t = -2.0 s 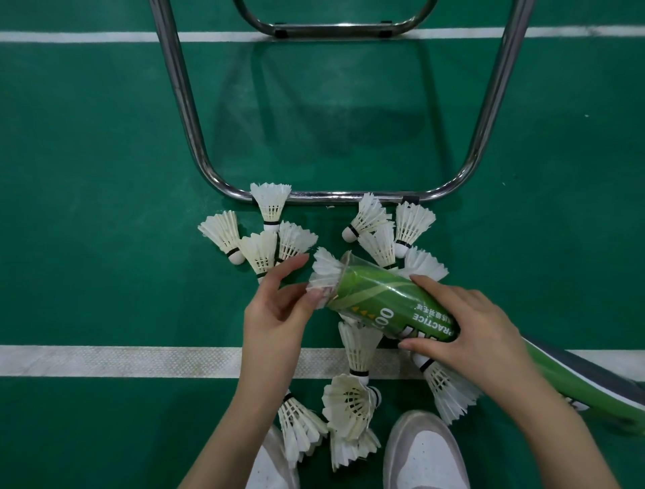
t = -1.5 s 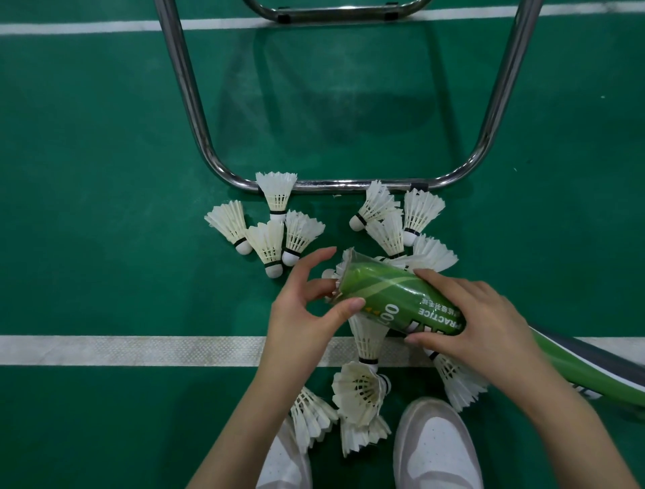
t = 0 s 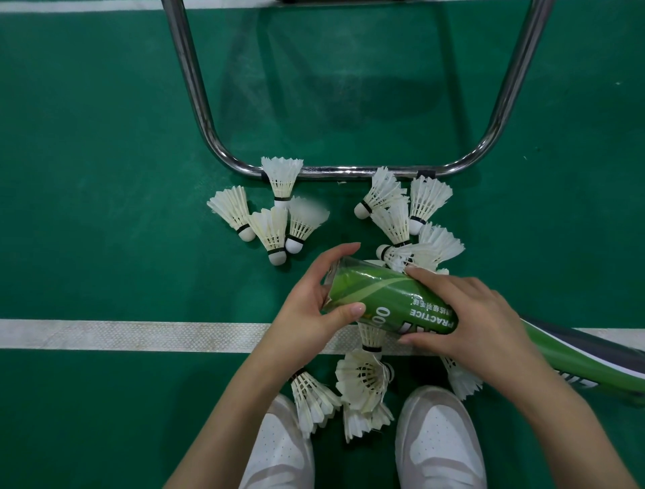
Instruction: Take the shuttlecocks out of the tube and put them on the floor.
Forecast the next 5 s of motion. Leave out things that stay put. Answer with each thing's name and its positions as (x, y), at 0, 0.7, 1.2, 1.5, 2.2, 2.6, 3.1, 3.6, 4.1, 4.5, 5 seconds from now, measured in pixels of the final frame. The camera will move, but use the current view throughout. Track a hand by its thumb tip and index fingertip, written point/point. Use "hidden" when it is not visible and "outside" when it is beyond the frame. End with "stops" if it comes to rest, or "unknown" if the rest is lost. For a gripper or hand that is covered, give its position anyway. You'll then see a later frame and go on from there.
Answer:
green shuttlecock tube: (436, 314) (433, 306) (431, 309) (430, 312) (428, 311) (425, 312) (425, 316) (423, 319) (423, 321) (421, 320) (424, 315)
white feather shuttlecock: (272, 234) (272, 234) (278, 237) (289, 261) (289, 267) (316, 272) hidden hidden hidden hidden hidden
left hand: (363, 306)/(363, 246) (300, 252)/(287, 215) (273, 234)/(270, 196) (280, 244)/(272, 219) (272, 254)/(254, 232) (316, 279)/(301, 252) (350, 303)/(321, 257) (347, 304)/(334, 259) (354, 320)/(339, 258) (350, 318)/(346, 259) (338, 280)/(321, 235)
right hand: (402, 342)/(402, 268) (398, 332)/(400, 260) (397, 334)/(399, 266) (399, 339)/(397, 267) (394, 338)/(397, 265) (394, 339)/(395, 268) (389, 347)/(393, 271) (391, 351)/(392, 274) (394, 351)/(392, 275) (387, 352)/(390, 275) (387, 346)/(392, 267)

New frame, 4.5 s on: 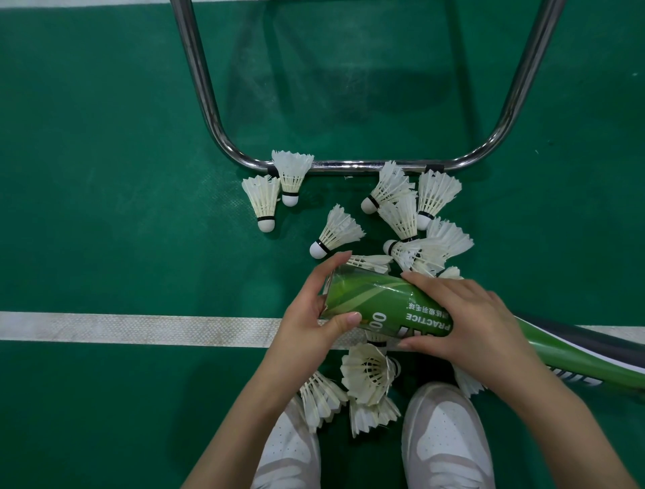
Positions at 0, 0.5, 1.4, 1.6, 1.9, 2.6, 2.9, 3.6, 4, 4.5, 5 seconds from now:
green shuttlecock tube: (431, 317) (434, 312) (456, 305) (457, 306) (457, 306) (451, 308) (449, 311) (448, 317) (446, 318) (448, 318) (463, 311)
white feather shuttlecock: (337, 231) (337, 231) (341, 238) (341, 237) (332, 221) (344, 263) hidden hidden hidden hidden hidden
left hand: (358, 314)/(355, 254) (347, 276)/(330, 230) (338, 231)/(355, 196) (340, 228)/(353, 194) (325, 228)/(331, 192) (333, 268)/(331, 236) (342, 276)/(341, 249) (386, 309)/(356, 238) (378, 310)/(369, 241) (368, 312)/(353, 252) (366, 348)/(353, 289)
right hand: (396, 348)/(399, 271) (396, 343)/(401, 263) (423, 333)/(423, 260) (424, 333)/(423, 259) (422, 334)/(422, 260) (417, 335)/(420, 262) (409, 339)/(417, 265) (410, 347)/(414, 270) (407, 350)/(413, 274) (410, 349)/(414, 273) (429, 340)/(431, 266)

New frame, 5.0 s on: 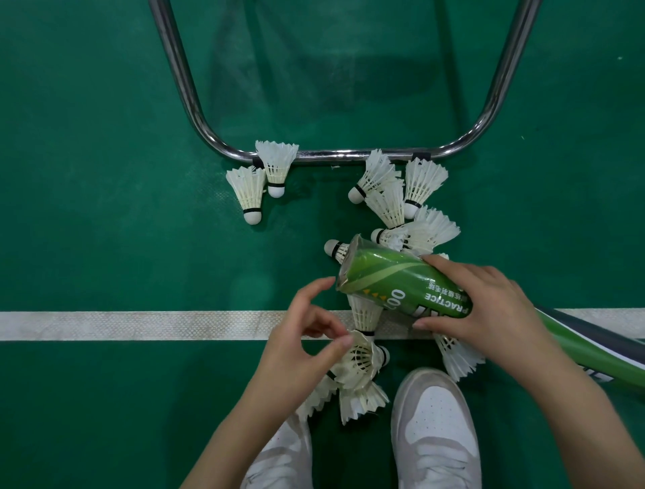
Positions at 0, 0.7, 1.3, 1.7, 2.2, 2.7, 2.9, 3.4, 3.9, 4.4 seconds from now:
green shuttlecock tube: (450, 297) (451, 298) (452, 301) (450, 300) (447, 304) (441, 306) (440, 307) (440, 308) stops
white feather shuttlecock: (359, 360) (362, 354) (344, 329) (311, 289) (294, 270) (320, 278) (324, 275) hidden hidden hidden
left hand: (355, 336)/(341, 278) (387, 365)/(345, 289) (333, 321)/(302, 269) (290, 279)/(248, 237) (269, 261)/(228, 232) (305, 272)/(266, 232) (318, 269)/(281, 229) (356, 289)/(322, 229) (363, 298)/(334, 230) (374, 306)/(343, 235)
right hand: (417, 327)/(419, 254) (418, 326)/(419, 254) (418, 329)/(420, 255) (416, 328)/(418, 256) (414, 334)/(413, 259) (406, 336)/(407, 263) (405, 337)/(405, 263) (407, 337)/(404, 263) (401, 344)/(404, 269) (399, 344)/(401, 268)

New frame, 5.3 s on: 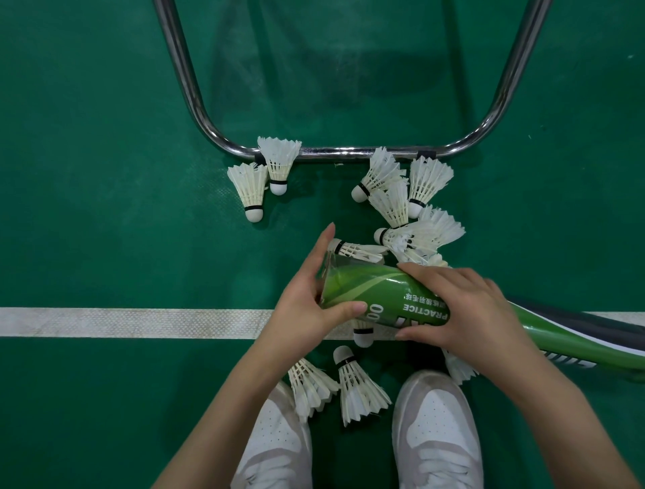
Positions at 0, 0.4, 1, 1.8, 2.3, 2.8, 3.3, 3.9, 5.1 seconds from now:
white feather shuttlecock: (250, 191) (250, 191) (253, 210) (286, 272) (312, 274) (324, 272) hidden hidden hidden
left hand: (365, 303)/(334, 217) (285, 225)/(268, 180) (245, 202)/(229, 162) (270, 278)/(249, 246) (311, 282)/(292, 245) (334, 286)/(316, 244) (362, 306)/(338, 243) (357, 305)/(339, 241) (336, 366)/(301, 285)

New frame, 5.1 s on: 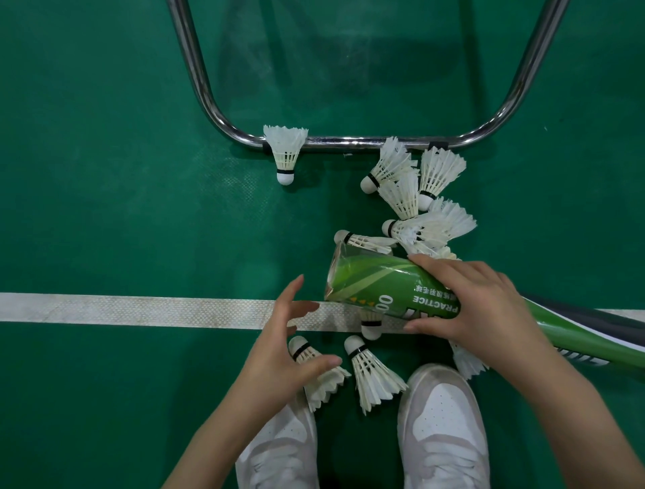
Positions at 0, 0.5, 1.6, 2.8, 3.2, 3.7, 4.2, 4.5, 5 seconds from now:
white feather shuttlecock: (321, 375) (317, 368) (264, 317) (297, 269) (328, 273) hidden hidden hidden hidden
left hand: (343, 358)/(308, 275) (345, 391)/(327, 304) (262, 302)/(277, 264) (268, 258)/(271, 239) (322, 261)/(322, 239) (372, 295)/(347, 234) (365, 293)/(352, 238) (368, 290)/(351, 233) (366, 295)/(351, 229)

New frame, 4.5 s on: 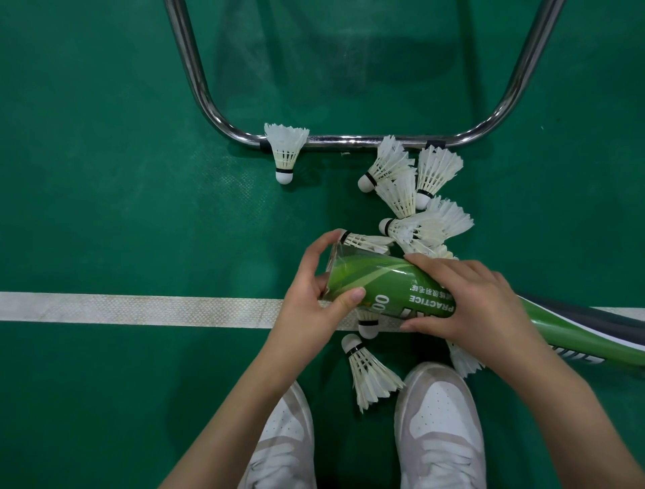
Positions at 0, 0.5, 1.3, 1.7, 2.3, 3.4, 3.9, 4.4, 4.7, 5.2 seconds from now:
green shuttlecock tube: (435, 298) (436, 299) (434, 290) (436, 290) (437, 291) (433, 296) (432, 297) (431, 298) (431, 300) (467, 309)
white feather shuttlecock: (285, 151) (285, 151) (285, 151) (284, 148) (272, 168) hidden hidden hidden hidden hidden
left hand: (365, 288)/(348, 231) (363, 293)/(348, 227) (302, 217)/(284, 171) (286, 160)/(285, 103) (269, 173)/(267, 142) (335, 271)/(327, 242) (360, 290)/(352, 228) (372, 306)/(352, 218) (370, 305)/(354, 218) (364, 358)/(336, 302)
right hand: (403, 328)/(404, 255) (404, 326)/(404, 256) (398, 320)/(405, 246) (400, 319)/(406, 245) (401, 321)/(407, 247) (396, 326)/(402, 251) (397, 330)/(402, 256) (396, 331)/(400, 257) (396, 334)/(399, 259) (427, 340)/(431, 262)

